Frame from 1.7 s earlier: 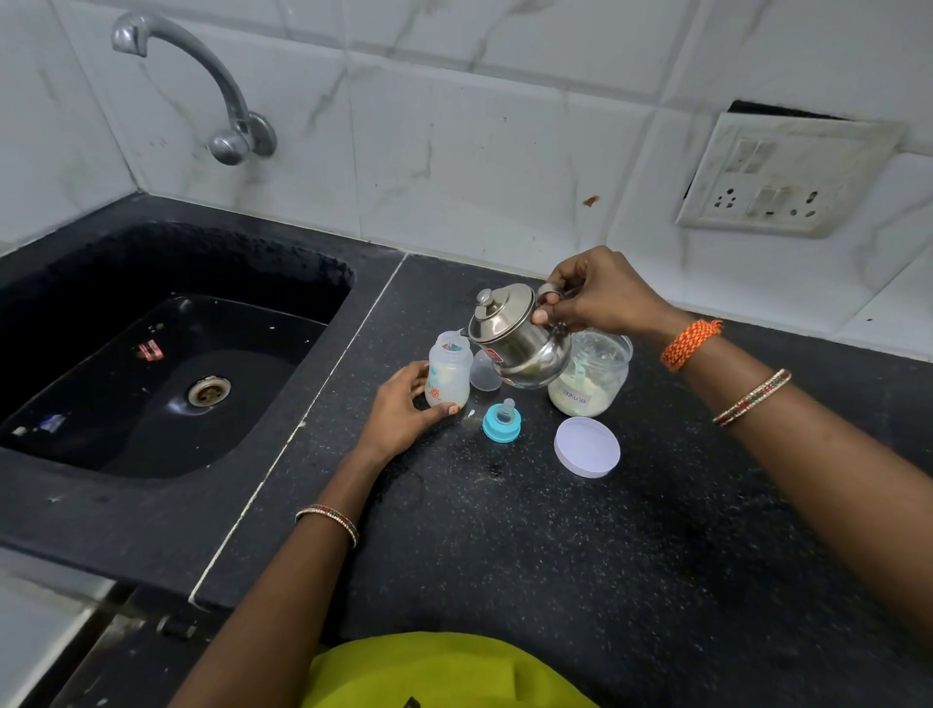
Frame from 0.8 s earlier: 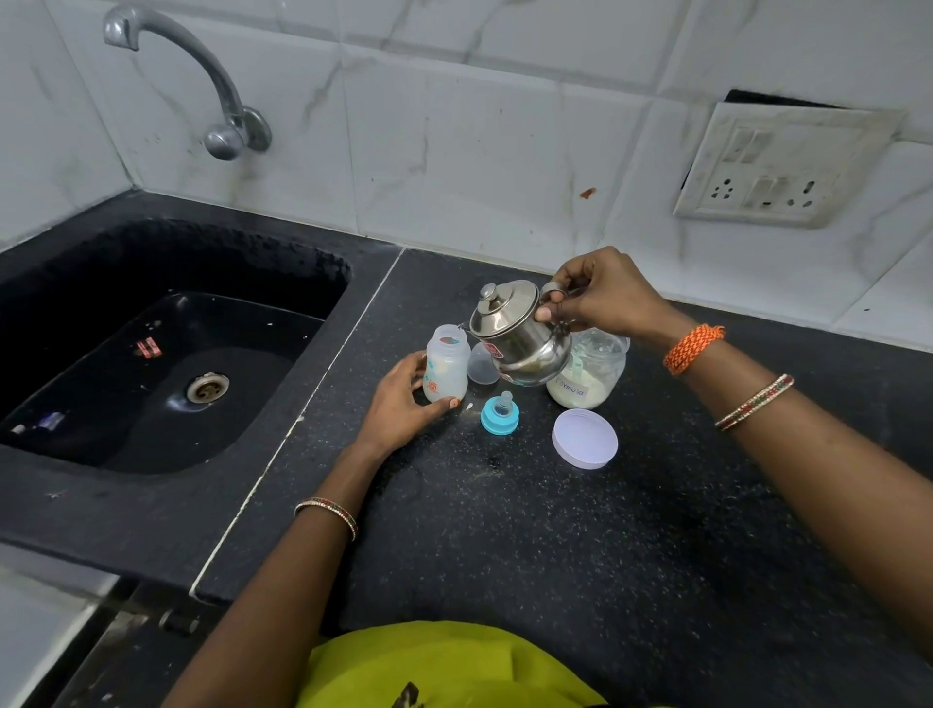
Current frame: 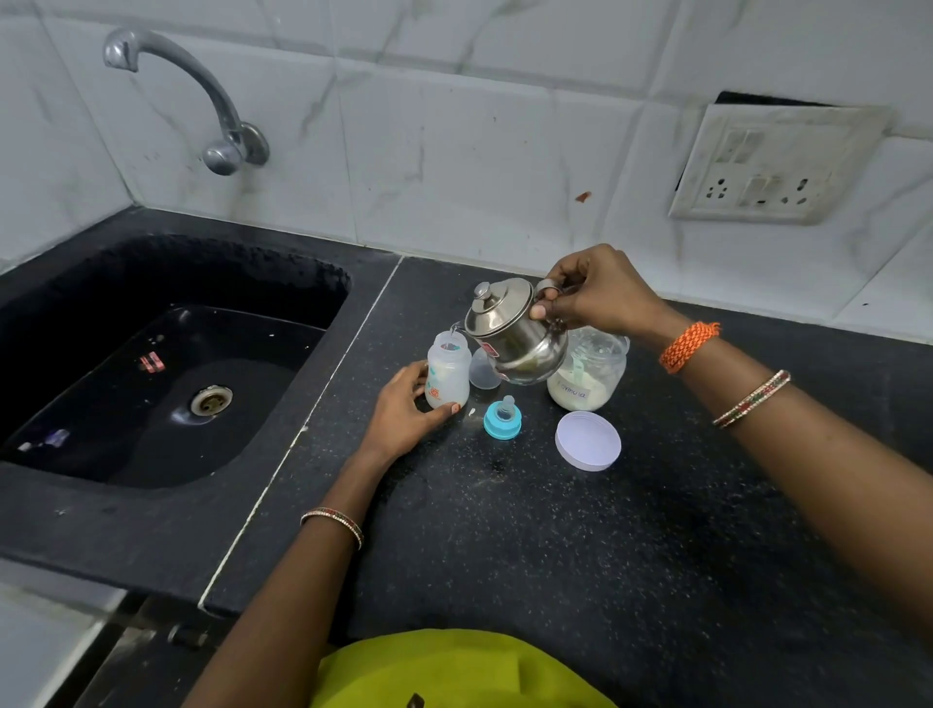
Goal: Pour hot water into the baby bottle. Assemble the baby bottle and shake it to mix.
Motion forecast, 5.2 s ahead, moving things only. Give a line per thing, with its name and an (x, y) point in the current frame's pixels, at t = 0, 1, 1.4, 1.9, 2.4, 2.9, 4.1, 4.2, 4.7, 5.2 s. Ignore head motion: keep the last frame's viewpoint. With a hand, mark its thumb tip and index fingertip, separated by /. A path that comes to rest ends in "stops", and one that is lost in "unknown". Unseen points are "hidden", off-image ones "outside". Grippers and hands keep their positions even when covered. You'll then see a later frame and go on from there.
small steel kettle: (516, 331) (498, 250) (497, 264) stops
blue ring with bottle nipple: (503, 419) (503, 419) (503, 419) (503, 419) (499, 414) (450, 336) (450, 343) (448, 344) (444, 337) (452, 342)
clear bottle cap: (485, 371) (485, 371) (485, 371) (485, 371) (485, 371) (485, 371) (485, 371) (485, 371) (485, 371) (479, 350)
left hand: (456, 408)/(435, 364) (481, 273)/(479, 243) (486, 286)/(481, 263) (432, 242)/(430, 257) (409, 354)/(414, 359) (463, 393)/(444, 359) (463, 396)/(447, 365) stops
right hand: (528, 314)/(543, 304) (526, 252)/(533, 241) (526, 262)/(530, 253) (524, 239)/(514, 236) (498, 432)/(491, 394) (457, 348)/(439, 320) (454, 364)/(430, 329) (452, 359)/(436, 329) (420, 341)/(457, 330) (444, 362)/(451, 332)

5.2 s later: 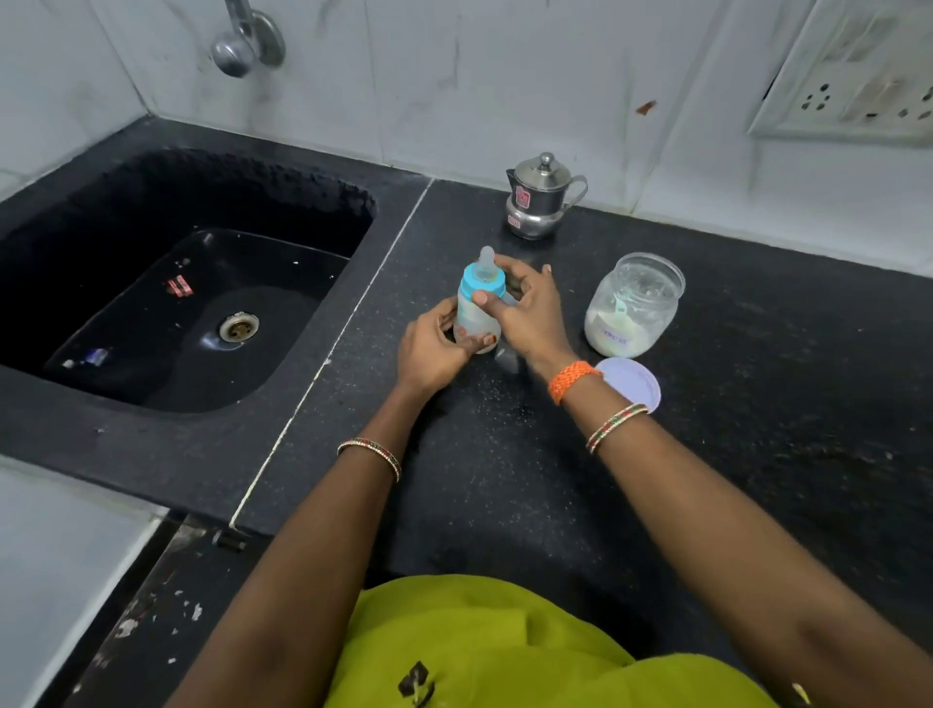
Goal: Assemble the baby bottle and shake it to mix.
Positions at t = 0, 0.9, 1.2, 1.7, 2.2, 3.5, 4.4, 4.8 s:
patterned baby bottle: (478, 320) (480, 321) (472, 319) (481, 312) (563, 199) (666, 186) (696, 175) (669, 157)
blue ring with bottle nipple: (484, 277) (478, 284) (488, 285) (482, 290) (639, 181) (777, 100) (809, 148) (751, 141)
clear bottle cap: (513, 289) (499, 231) (484, 267) (482, 271) (661, 183) (800, 89) (831, 147) (763, 135)
left hand: (491, 340)/(476, 305) (496, 339)/(475, 304) (494, 334)/(473, 297) (483, 334)/(477, 306) (438, 347)/(455, 316) (463, 327)/(461, 359) (458, 348)/(462, 343) (465, 332)/(466, 336)
right hand: (474, 299)/(483, 266) (497, 238)/(514, 200) (474, 280)/(482, 246) (461, 297)/(485, 241) (604, 168)/(661, 168) (737, 115)/(830, 46) (775, 138)/(837, 126) (757, 128)/(749, 127)

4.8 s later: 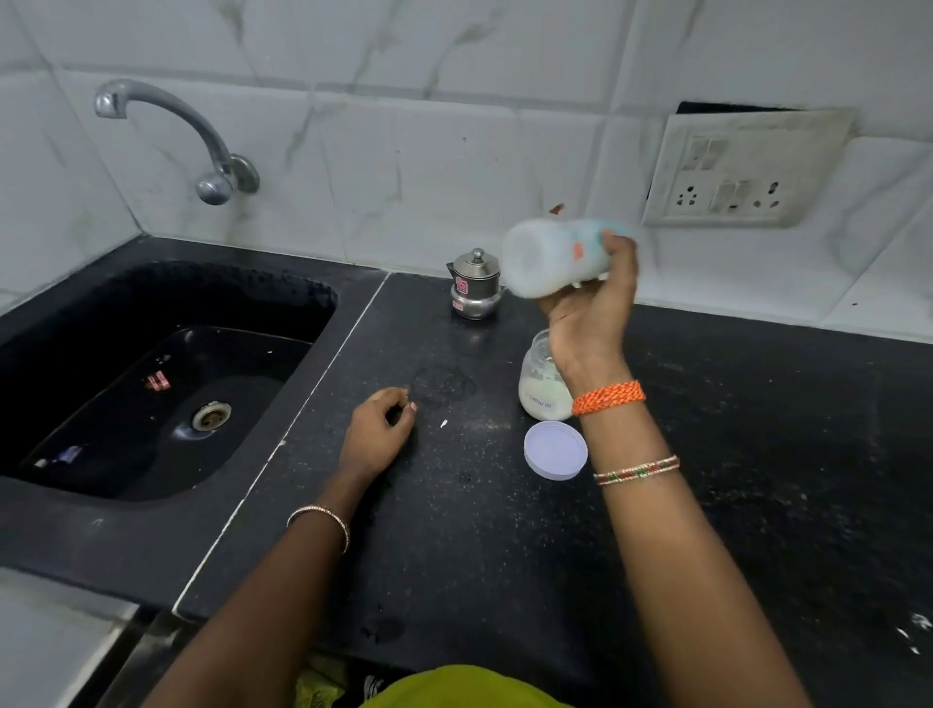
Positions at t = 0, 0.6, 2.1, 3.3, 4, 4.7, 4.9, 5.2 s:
patterned baby bottle: (542, 257) (537, 307) (465, 287) (551, 232) (481, 266) (452, 377) stops
blue ring with bottle nipple: (598, 244) hidden (523, 250) hidden (534, 246) (457, 340) (454, 344) (449, 349)
clear bottle cap: (615, 236) hidden (546, 237) hidden (542, 242) (459, 321) (455, 328) (450, 332)
right hand: (596, 236)/(597, 233) (568, 284)/(537, 283) (500, 240)/(571, 218) (556, 225)/(520, 226) (506, 252)/(522, 233) (436, 356)/(460, 307) (434, 360)/(456, 318) (443, 328)/(463, 305)

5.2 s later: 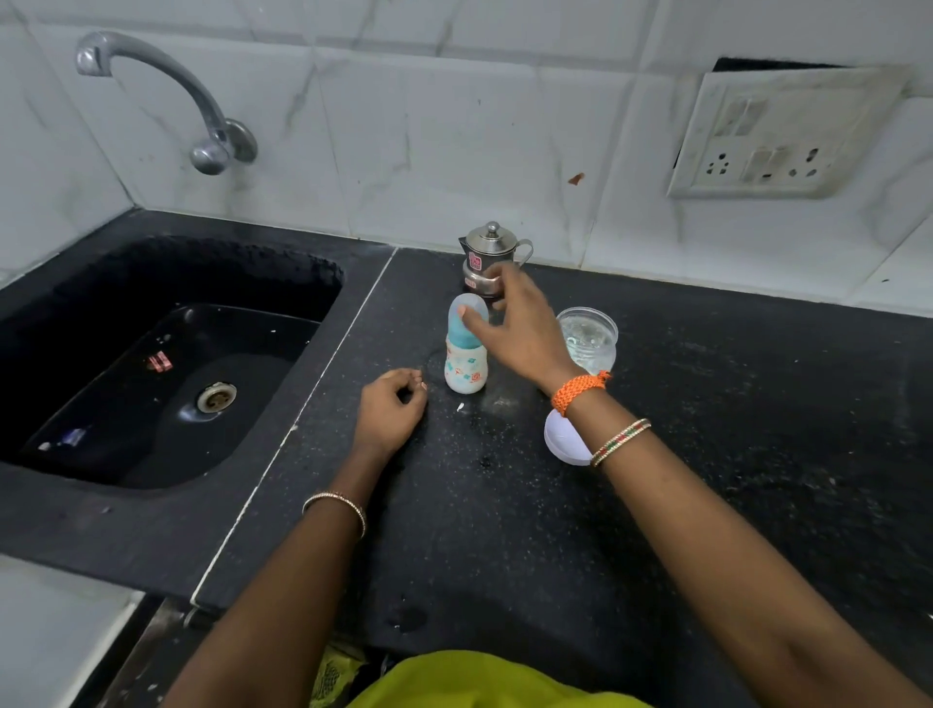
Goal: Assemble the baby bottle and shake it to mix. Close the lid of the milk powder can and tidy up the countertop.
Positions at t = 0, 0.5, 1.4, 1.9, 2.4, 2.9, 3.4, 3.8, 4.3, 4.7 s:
clear milk powder jar: (588, 343) (588, 343) (583, 362) (579, 361) (578, 364) (579, 361) (576, 362) (574, 361) (574, 361) (574, 376)
lavender jar lid: (566, 438) (573, 430) (569, 316) (577, 326) (579, 331) (584, 316) (578, 328) (576, 325) (571, 327) (574, 334)
left hand: (418, 388)/(418, 403) (466, 414)/(471, 402) (596, 365)/(556, 307) (594, 364)/(546, 308) (594, 366)/(542, 308) (595, 363)/(547, 308) (593, 365)/(547, 307) (593, 364)/(544, 314) (593, 365)/(546, 311) (601, 388)/(556, 311)
right hand: (463, 308)/(483, 283) (547, 454)/(596, 418) (559, 336)/(561, 295) (577, 345)/(570, 317) (547, 328)/(581, 318) (581, 344)/(560, 293) (569, 318)/(608, 331) (555, 290)/(604, 306) (542, 305)/(592, 305) (562, 360)/(553, 306)

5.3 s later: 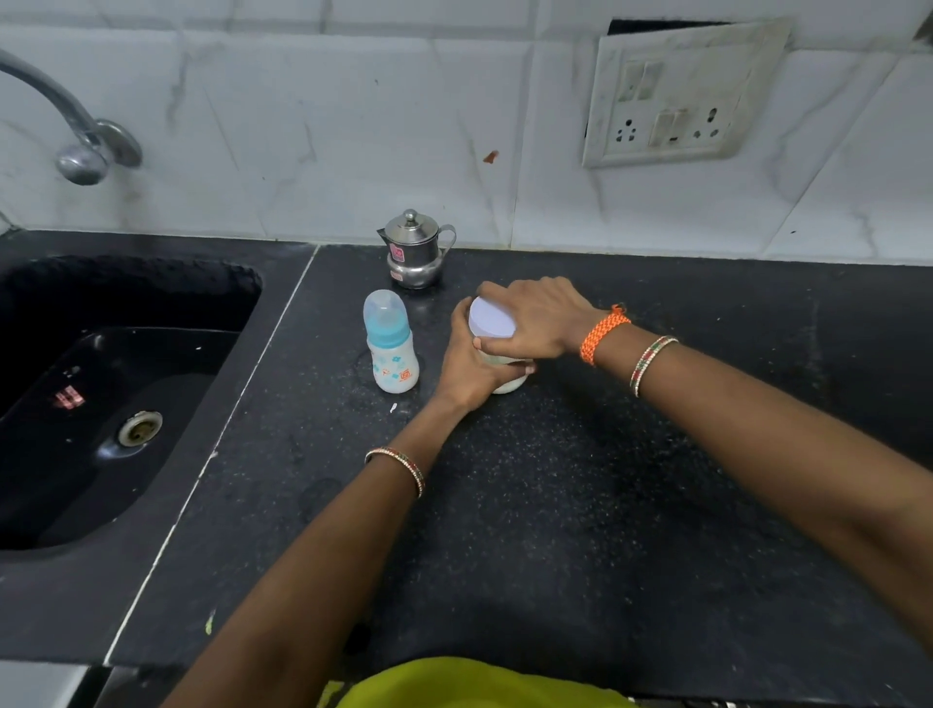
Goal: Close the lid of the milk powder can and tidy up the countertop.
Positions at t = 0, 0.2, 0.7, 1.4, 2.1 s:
patterned baby bottle: (394, 363) (394, 363) (394, 363) (394, 363) (444, 349)
blue ring with bottle nipple: (388, 327) (388, 327) (388, 327) (388, 327) (443, 315)
clear bottle cap: (385, 308) (385, 308) (385, 308) (385, 308) (443, 297)
clear milk powder jar: (504, 366) (504, 358) (491, 263) (489, 254) (489, 254)
lavender jar lid: (494, 317) (497, 315) (496, 228) (490, 221) (490, 221)
left hand: (534, 369)/(478, 301) (521, 374)/(479, 305) (454, 226)/(469, 182) (374, 282)/(388, 268) (411, 377)/(421, 347)
right hand: (476, 338)/(488, 298) (481, 345)/(475, 292) (492, 256)/(481, 204) (434, 315)/(429, 263) (440, 371)/(449, 333)

